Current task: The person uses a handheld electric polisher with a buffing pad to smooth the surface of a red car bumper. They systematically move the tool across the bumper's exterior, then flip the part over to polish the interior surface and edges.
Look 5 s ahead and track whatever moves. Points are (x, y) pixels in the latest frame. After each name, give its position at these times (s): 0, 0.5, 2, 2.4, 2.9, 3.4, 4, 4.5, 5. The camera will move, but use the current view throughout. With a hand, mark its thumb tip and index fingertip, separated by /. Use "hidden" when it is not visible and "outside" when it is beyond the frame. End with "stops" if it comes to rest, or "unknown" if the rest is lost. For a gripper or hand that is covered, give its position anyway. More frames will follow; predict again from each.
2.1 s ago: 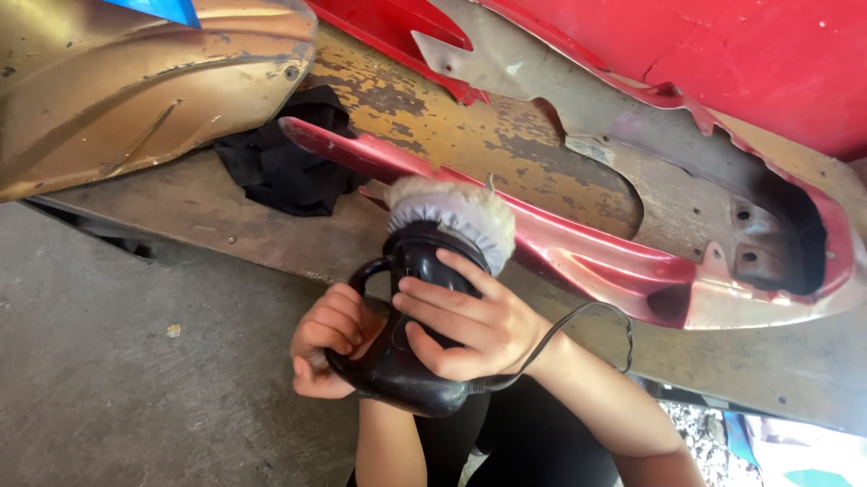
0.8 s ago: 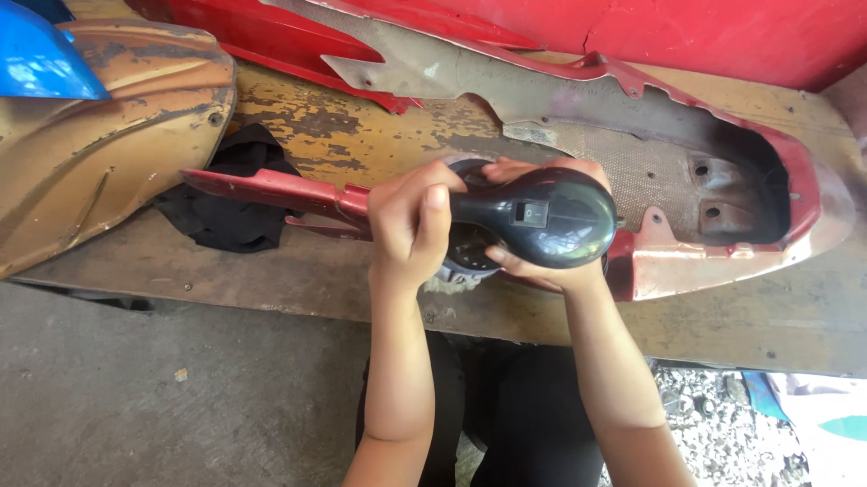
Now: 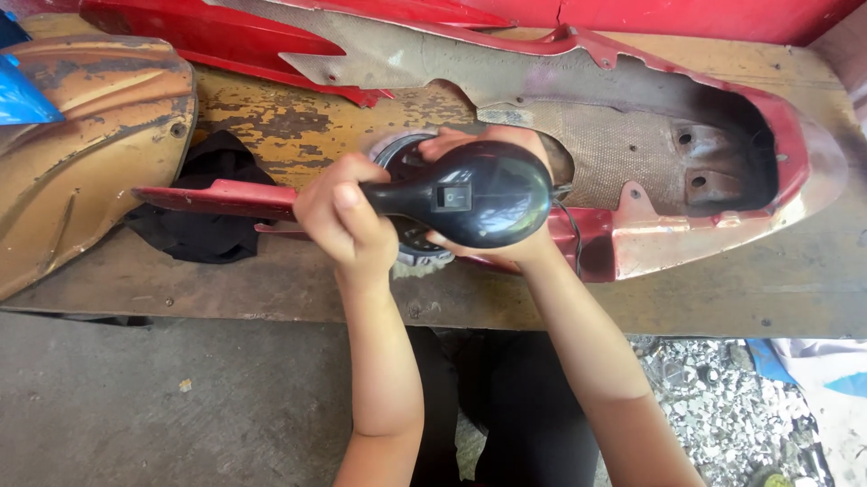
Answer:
black electric polisher with buffing pad: (461, 198) (457, 186) (534, 192) (536, 203) (489, 224) (489, 220) (526, 213) (529, 197) (597, 223)
left hand: (358, 174)/(383, 182) (344, 166)/(380, 178) (445, 141)/(464, 164) (456, 148)/(466, 176) (390, 178)/(416, 206) (393, 172)/(423, 202) (433, 164)/(455, 194) (439, 143)/(462, 179) (517, 161)/(525, 195)
right hand: (427, 240)/(470, 142) (418, 232)/(461, 138) (487, 225)/(553, 148) (492, 238)/(561, 158) (453, 258)/(519, 182) (484, 232)/(527, 184) (503, 241)/(559, 174) (519, 238)/(576, 156) (572, 247)/(642, 182)

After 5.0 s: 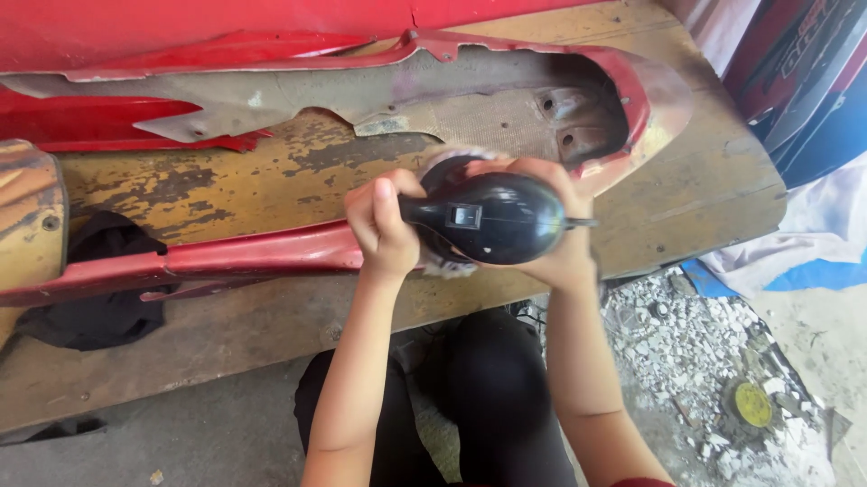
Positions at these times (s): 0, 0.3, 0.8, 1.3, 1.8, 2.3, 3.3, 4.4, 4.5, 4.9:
black electric polisher with buffing pad: (481, 216) (462, 223) (441, 234) (430, 195) (512, 182) (543, 200) (527, 183) (575, 185) (570, 168) (610, 191)
left hand: (385, 179)/(416, 204) (362, 167)/(397, 197) (327, 185)/(371, 217) (315, 147)/(369, 172) (427, 118)/(451, 155) (470, 138)/(482, 173) (450, 123)/(467, 161) (531, 114)/(533, 148) (524, 93)/(527, 132) (571, 118)/(569, 149)
right hand: (465, 245)/(507, 170) (426, 247)/(479, 172) (435, 263)/(471, 196) (425, 233)/(463, 148) (489, 204)/(548, 134) (506, 219)/(563, 158) (499, 212)/(567, 142) (546, 207)/(602, 154) (543, 189)/(591, 142) (574, 208)/(633, 159)

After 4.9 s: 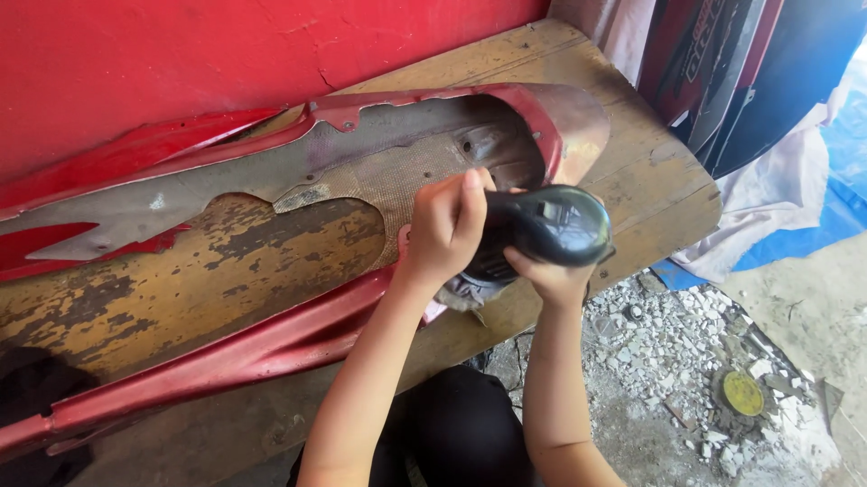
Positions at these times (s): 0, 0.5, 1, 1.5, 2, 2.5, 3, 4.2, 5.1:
black electric polisher with buffing pad: (531, 233) (539, 232) (552, 222) (544, 200) (542, 171) (530, 178) (518, 209) (571, 237) (583, 231)
red bumper shell with gray interior: (379, 180) (379, 180) (379, 180) (379, 180) (379, 180) (379, 180) (387, 177) (396, 196) (384, 190)
left hand: (471, 172)/(481, 198) (481, 166)/(492, 192) (505, 157)/(510, 185) (495, 140)/(503, 168) (487, 118)/(498, 144) (468, 119)/(486, 128) (452, 145)/(474, 160) (522, 183)/(526, 206) (540, 165)/(543, 190)
right hand: (503, 251)/(551, 195) (510, 248)/(561, 190) (529, 237)/(579, 187) (528, 217)/(569, 175) (527, 187)/(568, 136) (518, 188)/(537, 147) (504, 218)/(522, 181) (544, 261)/(584, 210) (565, 246)/(612, 195)

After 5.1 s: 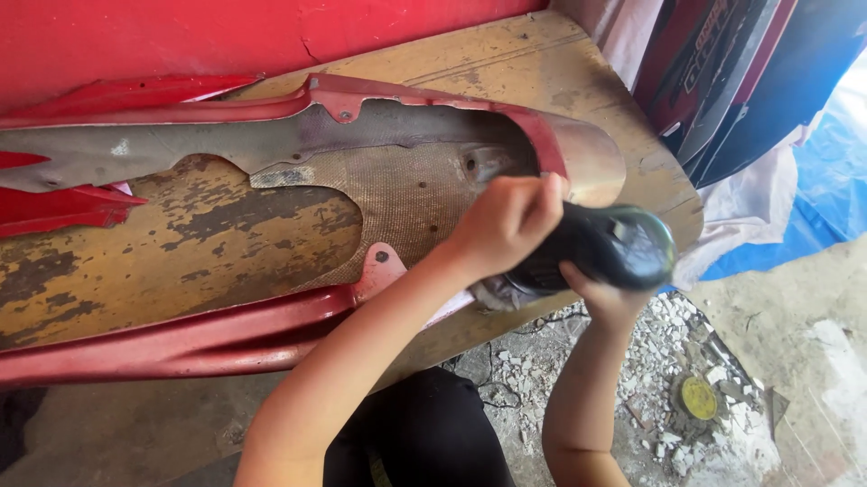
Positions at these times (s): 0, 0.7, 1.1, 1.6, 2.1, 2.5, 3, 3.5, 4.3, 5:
black electric polisher with buffing pad: (589, 252) (652, 271) (632, 212) (622, 224) (572, 187) (524, 199) (484, 193) (462, 197) (463, 186) (471, 179)
red bumper shell with gray interior: (379, 184) (378, 184) (378, 184) (378, 184) (378, 172) (334, 147) stops
left hand: (559, 178)/(554, 204) (642, 202)/(622, 222) (612, 145)/(598, 176) (610, 159)/(592, 183) (531, 127)/(530, 153) (483, 158)/(474, 199) (441, 158)/(435, 205) (411, 172)/(410, 217) (412, 156)/(414, 203) (427, 137)/(425, 184)
right hand: (565, 262)/(620, 214) (614, 276)/(664, 234) (608, 229)/(681, 195) (601, 236)/(667, 198) (546, 207)/(604, 146) (509, 225)/(536, 161) (472, 224)/(486, 160) (451, 237)/(456, 165) (454, 226)/(456, 158) (470, 212)/(479, 154)

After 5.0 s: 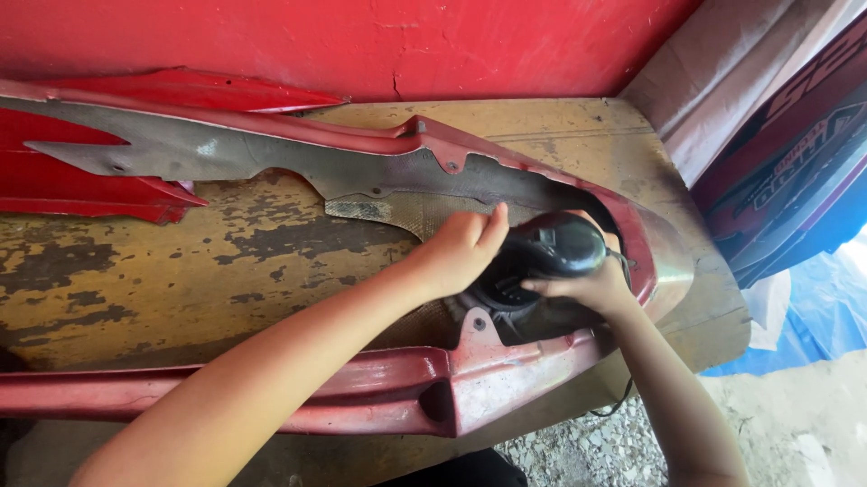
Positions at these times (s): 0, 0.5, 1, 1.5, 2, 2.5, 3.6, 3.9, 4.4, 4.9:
black electric polisher with buffing pad: (536, 257) (514, 240) (486, 210) (514, 214) (555, 214) (587, 224) (623, 264) (655, 289) (666, 441) (653, 443)
red bumper shell with gray interior: (431, 212) (431, 212) (431, 212) (431, 212) (431, 212) (431, 212) (490, 261) (512, 288) (510, 348) (468, 364)
left hand: (505, 211)/(487, 252) (477, 191)/(459, 236) (452, 156)/(438, 203) (484, 162)/(468, 205) (521, 162)/(501, 205) (559, 164)/(539, 200) (632, 199)/(593, 227) (651, 226)/(613, 246) (697, 451)/(665, 440) (659, 454)/(642, 441)
right hand: (529, 288)/(545, 233) (505, 270)/(526, 211) (485, 234)/(505, 177) (517, 237)/(536, 183) (555, 239)/(574, 185) (586, 244)/(607, 189) (612, 279)/(652, 236) (619, 306)/(677, 251) (602, 420)/(647, 365) (587, 413)/(631, 359)

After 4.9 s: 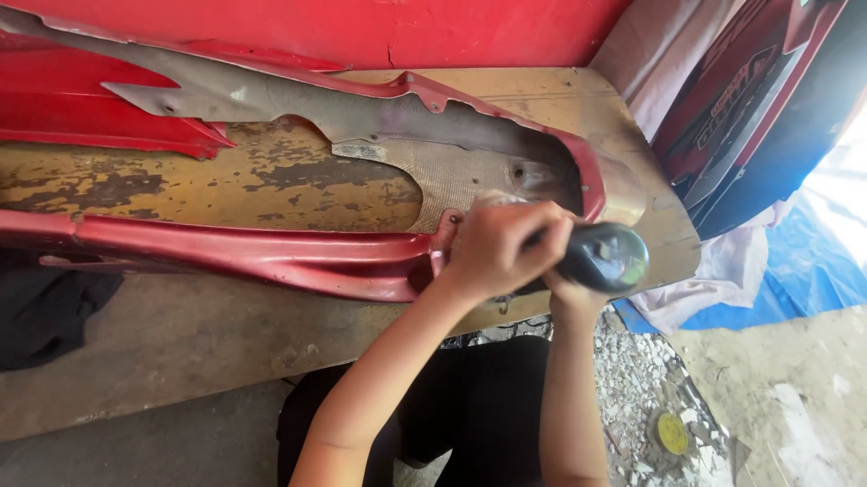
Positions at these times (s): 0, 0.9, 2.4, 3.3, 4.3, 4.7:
black electric polisher with buffing pad: (583, 258) (567, 262) (541, 255) (457, 259) (405, 272) (408, 283)
red bumper shell with gray interior: (436, 169) (436, 184) (422, 175) (400, 178) (387, 174) (372, 178)
left hand: (569, 225)/(563, 230) (545, 234)/(533, 242) (502, 221)/(492, 232) (381, 223)/(394, 246) (299, 252)/(340, 267) (302, 258)/(343, 274)
right hand: (542, 266)/(576, 223) (532, 269)/(569, 224) (492, 265)/(548, 217) (424, 273)/(491, 218) (424, 252)/(435, 237) (405, 270)/(433, 246)

